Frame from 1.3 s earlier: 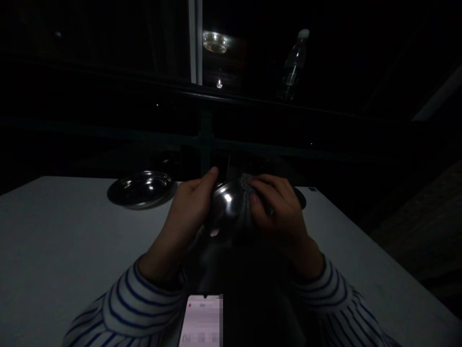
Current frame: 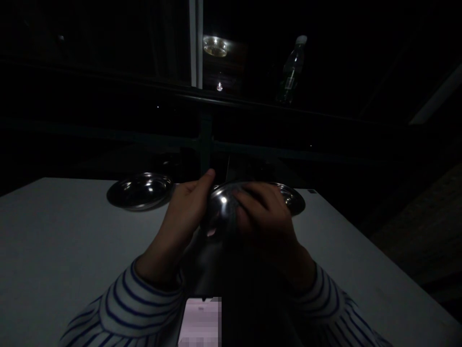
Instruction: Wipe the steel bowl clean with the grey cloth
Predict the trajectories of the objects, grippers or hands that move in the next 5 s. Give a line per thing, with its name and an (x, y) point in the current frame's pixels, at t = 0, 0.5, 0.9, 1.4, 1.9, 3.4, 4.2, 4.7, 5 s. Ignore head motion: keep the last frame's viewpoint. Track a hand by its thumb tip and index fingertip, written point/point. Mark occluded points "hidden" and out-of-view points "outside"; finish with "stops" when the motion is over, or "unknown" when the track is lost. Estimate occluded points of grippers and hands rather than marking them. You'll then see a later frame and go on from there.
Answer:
steel bowl: (228, 212) (232, 213) (231, 212) (230, 212) (231, 212) (227, 216) (234, 198) (234, 210) (228, 210)
grey cloth: (236, 198) (244, 202) (246, 203) (242, 199) (240, 198) (231, 201) (242, 198) (251, 199) (242, 190)
left hand: (217, 172)/(215, 198) (220, 172)/(222, 199) (220, 173)/(218, 201) (221, 174)/(219, 198) (225, 177)/(224, 197) (229, 175)/(226, 201) (224, 174)/(227, 195) (220, 172)/(224, 190) (220, 173)/(220, 192)
right hand: (238, 210)/(232, 194) (251, 198)/(244, 186) (253, 196)/(246, 184) (247, 201)/(239, 188) (244, 205)/(236, 192) (236, 210)/(227, 198) (211, 236)/(206, 230) (259, 194)/(249, 184) (232, 218)/(225, 206)

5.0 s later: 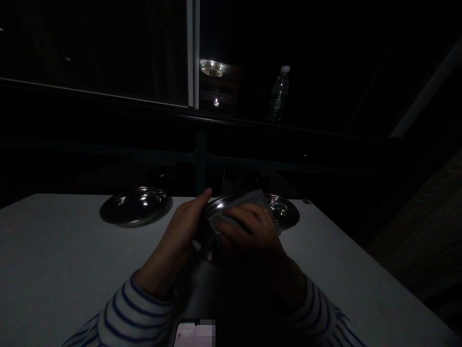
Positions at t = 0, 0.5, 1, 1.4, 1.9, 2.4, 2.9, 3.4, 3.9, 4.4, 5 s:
steel bowl: (222, 226) (225, 225) (226, 220) (232, 224) (222, 225) (229, 228) (229, 227) (230, 228) (231, 227) (229, 227) (226, 225)
grey cloth: (235, 206) (239, 205) (243, 204) (241, 210) (229, 209) (238, 210) (243, 216) (245, 217) (249, 216) (243, 215) (241, 206)
left hand: (214, 190)/(215, 208) (218, 190)/(214, 216) (213, 188)/(218, 217) (228, 200)/(228, 209) (224, 198)/(225, 213) (227, 198)/(227, 214) (223, 195)/(223, 214) (223, 193)/(221, 214) (221, 192)/(221, 215) (220, 193)/(219, 212) (216, 196)/(217, 205)
right hand: (226, 234)/(219, 222) (224, 232)/(219, 222) (220, 236)/(214, 227) (246, 212)/(240, 202) (226, 227)/(219, 216) (241, 216)/(233, 205) (249, 211)/(241, 201) (249, 212)/(241, 205) (255, 206)/(246, 200) (247, 213)/(239, 204) (239, 221)/(231, 210)

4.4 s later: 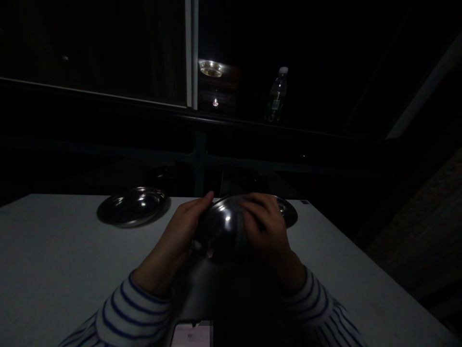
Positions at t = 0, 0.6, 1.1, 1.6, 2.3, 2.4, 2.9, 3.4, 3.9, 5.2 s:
steel bowl: (227, 228) (224, 226) (221, 226) (227, 221) (222, 224) (223, 223) (220, 221) (225, 224) (223, 226) hidden
grey cloth: (240, 216) (239, 207) (243, 203) (255, 217) (245, 217) (247, 217) (245, 217) (248, 218) (242, 215) (233, 209)
left hand: (218, 194)/(217, 213) (214, 197)/(215, 206) (221, 199)/(223, 208) (211, 196)/(215, 204) (211, 194)/(211, 208) (211, 193)/(212, 208) (203, 190)/(204, 201) (212, 193)/(213, 206) (208, 195)/(214, 203) unknown
right hand: (245, 214)/(237, 205) (237, 222)/(229, 211) (224, 233)/(217, 221) (260, 200)/(251, 192) (249, 210)/(241, 197) (253, 206)/(243, 194) (252, 207)/(243, 193) (252, 208)/(242, 194) (244, 211)/(237, 193) (208, 247)/(195, 233)

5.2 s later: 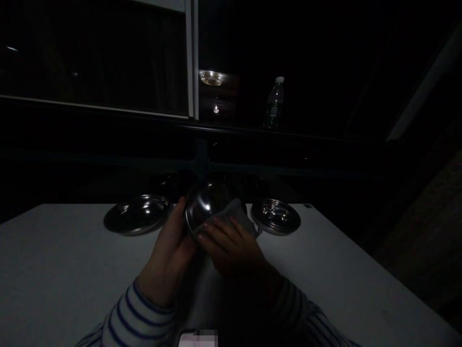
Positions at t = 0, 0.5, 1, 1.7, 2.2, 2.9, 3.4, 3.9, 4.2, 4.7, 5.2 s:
steel bowl: hidden (225, 205) (229, 208) (229, 231) (228, 224) (228, 214) (235, 228) (236, 228) (229, 228) (229, 233) (231, 234)
grey cloth: (235, 215) (254, 212) (260, 213) (240, 209) (239, 218) (235, 205) (258, 213) (286, 187) (246, 201) (240, 203) (245, 203)
right hand: (211, 252)/(198, 239) (257, 218)/(263, 193) (266, 209)/(270, 185) (241, 222)/(231, 201) (239, 232)/(240, 207) (221, 235)/(216, 214) (258, 205)/(258, 190) (287, 197)/(290, 182) (254, 213)/(247, 193) (246, 217)/(238, 201) (251, 216)/(244, 199)

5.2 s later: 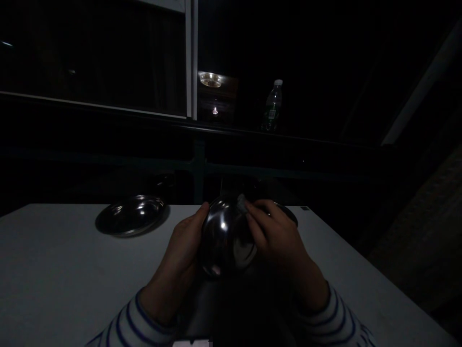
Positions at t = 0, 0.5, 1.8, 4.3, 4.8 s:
steel bowl: (227, 237) (218, 233) (216, 220) (213, 205) (215, 205)
grey cloth: (243, 205) (226, 217) (206, 236) stops
left hand: (214, 206)/(219, 215) (206, 203)/(211, 211) (201, 197)/(207, 211) (180, 193)/(194, 194) unknown
right hand: (248, 219)/(241, 202) (233, 231)/(225, 214) (218, 249)/(210, 229) (217, 248)/(208, 235) (215, 248)/(207, 234)

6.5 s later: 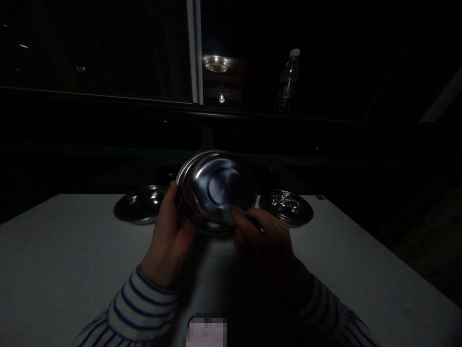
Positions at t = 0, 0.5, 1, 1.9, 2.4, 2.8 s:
steel bowl: (217, 192) (218, 191) (218, 191) (233, 215) (229, 224) (224, 219)
grey cloth: (232, 214) (243, 205) (239, 210) (217, 224) (243, 200) (250, 198)
right hand: (241, 228)/(233, 215) (250, 219)/(242, 207) (247, 224)/(239, 212) (231, 235)/(225, 217) (252, 216)/(244, 201) (257, 212)/(247, 197)

